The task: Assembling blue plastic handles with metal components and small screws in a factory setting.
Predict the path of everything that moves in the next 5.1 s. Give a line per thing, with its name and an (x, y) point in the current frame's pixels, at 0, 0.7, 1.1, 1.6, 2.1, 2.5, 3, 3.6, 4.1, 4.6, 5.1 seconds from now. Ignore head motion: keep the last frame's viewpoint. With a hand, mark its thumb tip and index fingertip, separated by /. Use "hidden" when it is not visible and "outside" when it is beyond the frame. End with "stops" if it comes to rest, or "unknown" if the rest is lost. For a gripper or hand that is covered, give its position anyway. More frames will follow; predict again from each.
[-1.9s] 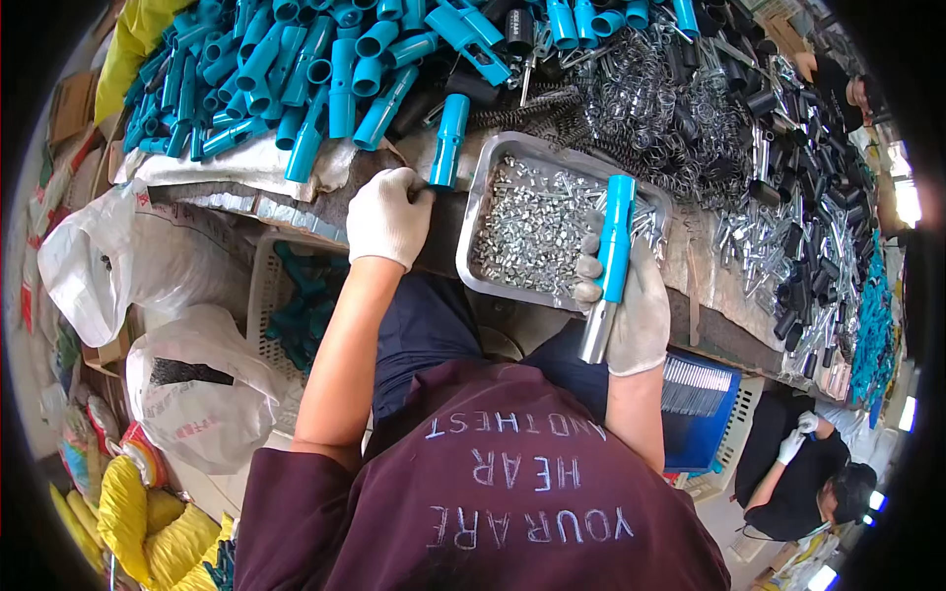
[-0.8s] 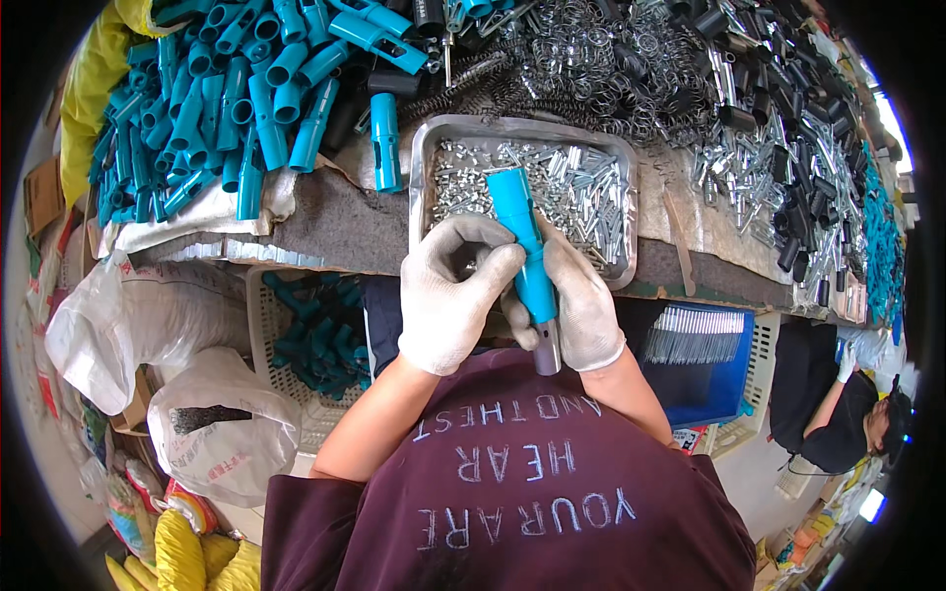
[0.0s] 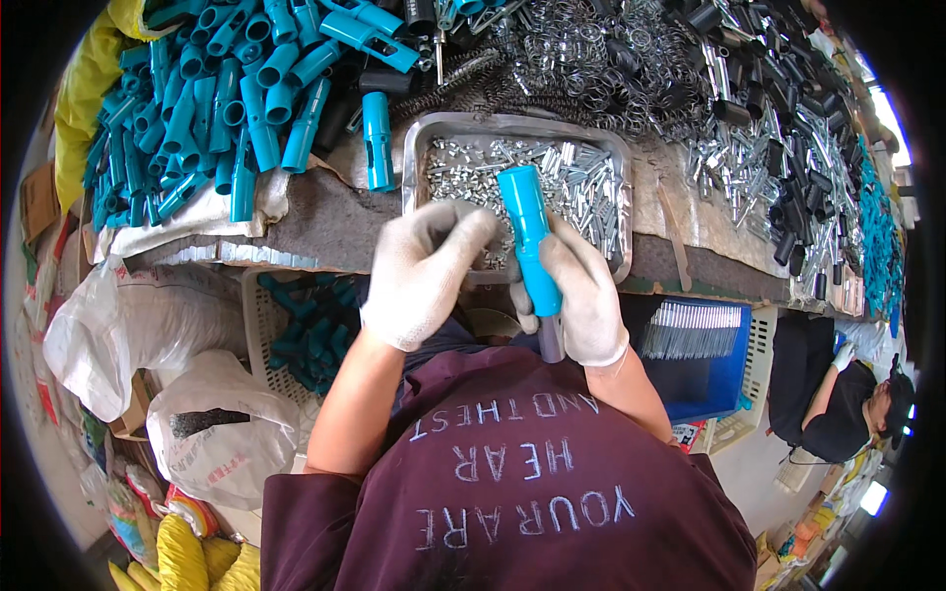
blue plastic tube with steel barrel: (534, 259) (571, 247) (561, 261) (632, 207) (761, 144) (604, 226) (566, 338) (614, 410) (558, 421) (612, 390) (654, 302)
dark coil spring: (496, 263) (524, 261) hidden hidden hidden hidden hidden hidden hidden (521, 347) (438, 318)
left hand: (484, 224)/(484, 241) (530, 230)/(525, 230) (557, 242)/(527, 241) (603, 237)/(608, 312) (553, 250)/(569, 304) (550, 255)/(584, 219) (544, 335)/(567, 332) (627, 390)/(645, 396) (644, 421)/(659, 425) (511, 352)/(526, 341) (427, 329)/(431, 305)
right hand: (541, 241)/(513, 214) (595, 213)/(535, 209) (582, 229)/(537, 266) (661, 183)/(616, 175) (782, 133)/(765, 126) (608, 232)/(589, 230) (554, 358)/(549, 352) (604, 403)/(584, 399) (565, 397)/(553, 388) (621, 373)/(599, 372) (674, 281)/(641, 275)

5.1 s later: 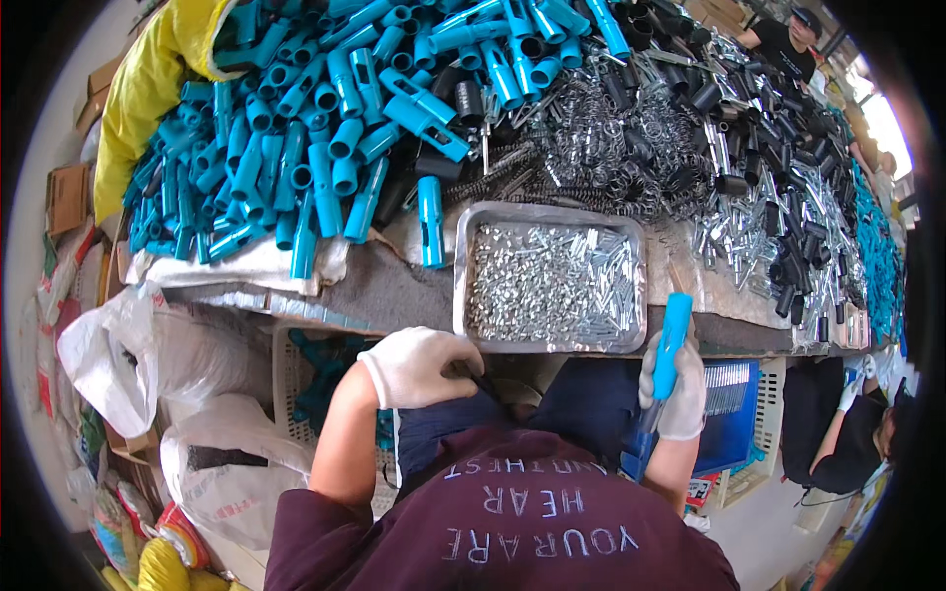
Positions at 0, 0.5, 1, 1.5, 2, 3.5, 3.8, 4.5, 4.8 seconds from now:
blue plastic tube with steel barrel: (667, 362) (662, 293) (662, 303) (586, 302) (604, 298) (585, 311) (578, 307) (592, 327) (595, 325)
black plastic sleeve: (439, 167) (439, 167) (439, 167) (439, 167) (439, 167) (460, 113) (552, 225) (598, 278) (589, 282)
dark coil spring: (479, 381) (473, 209) hidden hidden hidden hidden hidden hidden hidden
left hand: (469, 391)/(472, 369) (492, 214)/(491, 204) (552, 292)/(546, 284) (579, 307)/(580, 299) (566, 276)/(562, 288) (454, 138)/(447, 89) (557, 246)/(545, 198) (597, 284)/(588, 251) (404, 191)/(396, 191)
right hand: (683, 343)/(655, 340) (677, 278)/(654, 279) (667, 288)/(650, 290) (581, 320)/(576, 316) (606, 301)/(594, 303) (594, 296)/(570, 300) (583, 306)/(566, 312) (594, 301)/(575, 287) (591, 296)/(579, 302)

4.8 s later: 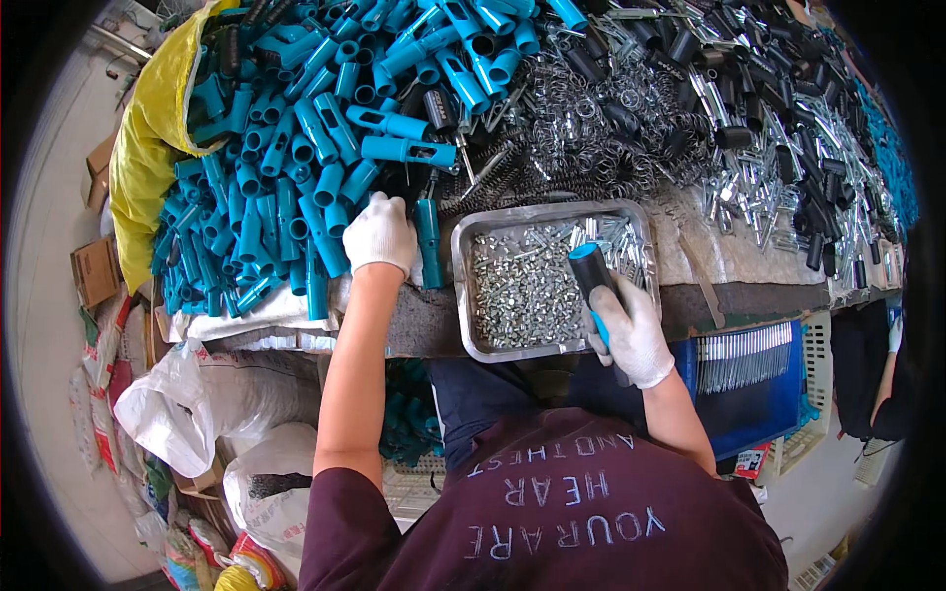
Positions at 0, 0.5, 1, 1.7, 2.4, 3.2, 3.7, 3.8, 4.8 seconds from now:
blue plastic tube with steel barrel: (603, 318) (592, 338) (599, 319) (593, 323) (598, 346) (607, 374) (610, 357) (624, 351) (586, 395)
black plastic sleeve: (591, 275) (564, 319) (596, 278) (585, 278) (570, 319) (574, 339) (573, 323) (596, 302) (564, 355)
blue and black pistol grip: hidden hidden hidden (416, 55) (523, 257) (478, 290) (500, 260) (529, 240) (523, 213)
left hand: (401, 214)/(395, 215) (508, 296)/(519, 284) (407, 37)/(402, 24) (424, 73)/(421, 30) (539, 275)/(512, 232) (355, 203)/(435, 273) (492, 160)/(541, 167) (493, 165)/(537, 169) (526, 230)/(538, 170)
right hand: (593, 290)/(585, 296) (566, 345)/(565, 306) (589, 300)/(580, 295) (582, 295)/(575, 301) (558, 350)/(566, 307) (599, 340)/(571, 361) (576, 369)/(572, 376) (598, 341)/(590, 355) (549, 403)/(521, 378)

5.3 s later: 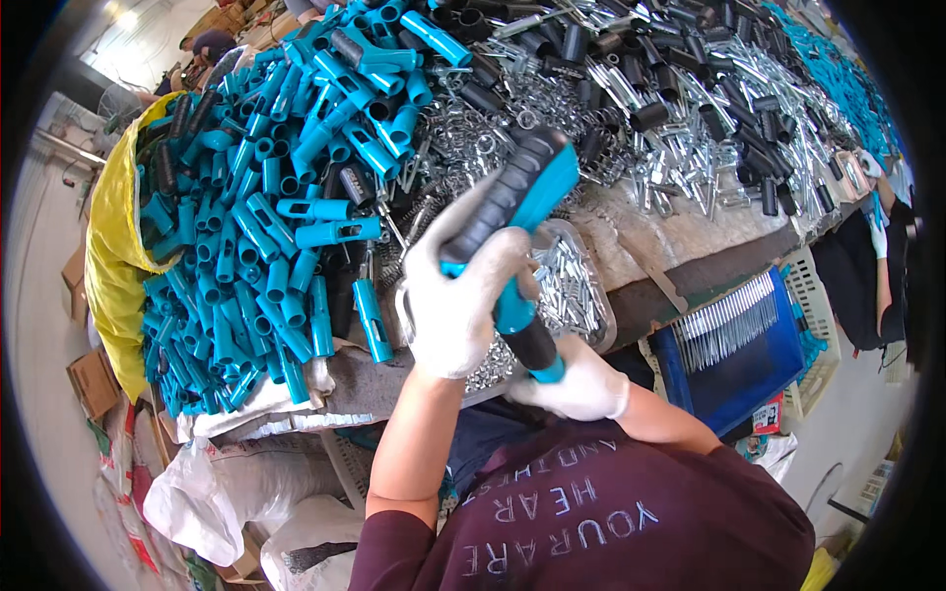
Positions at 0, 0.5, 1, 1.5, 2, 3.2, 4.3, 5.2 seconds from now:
blue plastic tube with steel barrel: (550, 371) (666, 294) (641, 280) (645, 277) (648, 297) (643, 362) (644, 337) (635, 329)
black plastic sleeve: (531, 343) (721, 315) (690, 306) (690, 305) (706, 300) (717, 336) (708, 327) (696, 313)
blue and black pistol grip: (506, 222) (770, 330) (741, 330) (739, 334) (745, 297) (773, 313) (751, 335) (742, 320)
steel nozzle with pin: hidden hidden hidden hidden (541, 301) (539, 387) (542, 354) (529, 359)
left hand: (516, 239)/(499, 180) (492, 167)/(484, 163) (637, 158)/(630, 154) (633, 169)/(625, 150) (552, 308)/(543, 293) (534, 379)/(528, 422) (530, 378)/(531, 345) (545, 360)/(536, 329)
right hand: (515, 394)/(517, 390) (654, 285)/(622, 275) (626, 267)/(610, 250) (626, 265)/(613, 246) (610, 306)/(601, 274) (593, 387)/(584, 356) (607, 347)/(593, 318) (609, 335)/(589, 321)

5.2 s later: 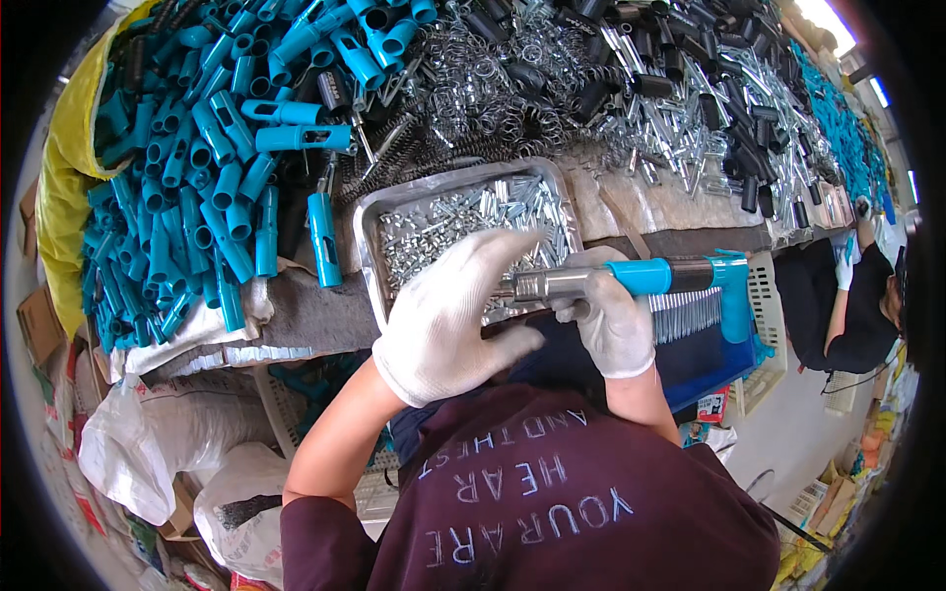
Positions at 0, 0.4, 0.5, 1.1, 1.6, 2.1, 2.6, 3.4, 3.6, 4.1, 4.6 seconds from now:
blue plastic tube with steel barrel: (624, 279) (620, 284) (617, 306) (526, 354) hidden hidden hidden hidden hidden hidden (366, 402)
black plastic sleeve: (689, 273) (690, 272) (689, 274) (574, 354) hidden hidden hidden hidden hidden hidden (344, 415)
blue and black pistol grip: (735, 290) (741, 278) (750, 257) (639, 369) (524, 333) hidden hidden hidden hidden (514, 366) (305, 424)
steel nozzle with pin: (510, 291) (517, 305) (516, 346) (482, 353) hidden hidden hidden hidden hidden hidden (394, 386)
left hand: (535, 289)/(527, 255) (543, 353)/(536, 267) (549, 381)/(545, 335) (489, 356)/(503, 337) (448, 319)/(435, 296) (456, 315)/(450, 291) (531, 375)/(531, 345) (517, 373)/(511, 354) (524, 364)/(513, 349) (520, 375)/(499, 372) (330, 432)/(333, 425)
right hand: (596, 280)/(574, 263) (585, 281)/(569, 273) (568, 318)/(561, 305) (617, 354)/(593, 333) (509, 343)/(524, 328) (478, 326)/(478, 306) (482, 364)/(486, 347) (485, 351)/(485, 330) (485, 356)/(480, 336) (506, 321)/(494, 330) (504, 308)/(490, 324)

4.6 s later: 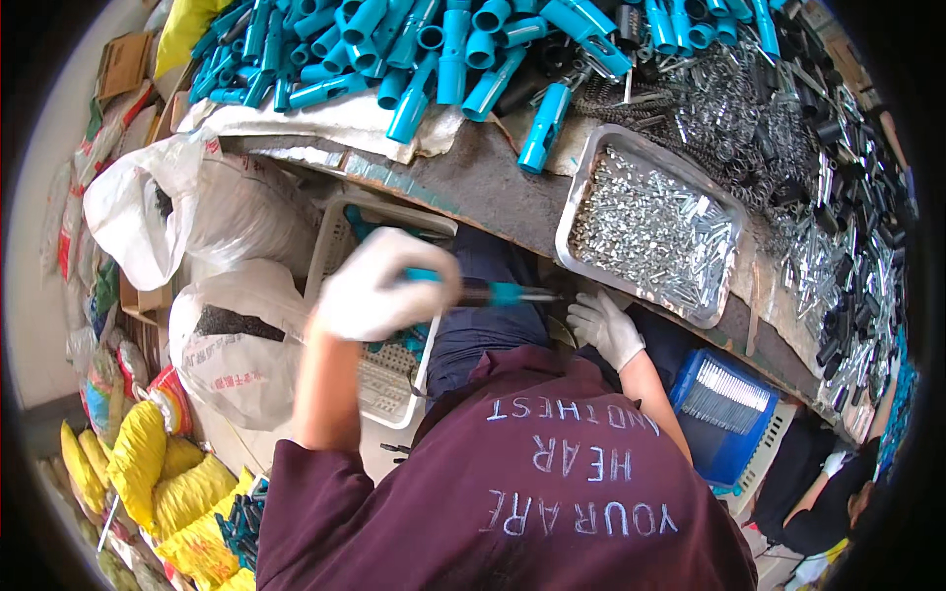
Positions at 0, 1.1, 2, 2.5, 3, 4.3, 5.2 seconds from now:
thin steel rod: hidden hidden hidden hidden hidden (488, 170) (604, 218)
left hand: (447, 301)/(446, 296) (388, 224)/(383, 217) (397, 284)/(380, 289) (397, 278)/(377, 283) (384, 176)/(340, 152) (480, 149)/(489, 169) (622, 227)/(637, 235)
right hand: (604, 292)/(580, 298) (460, 242)/(464, 236) (452, 233)/(466, 232) (442, 281)/(460, 274) (808, 248)/(815, 252) (853, 254)/(850, 255) (637, 305)/(651, 274)

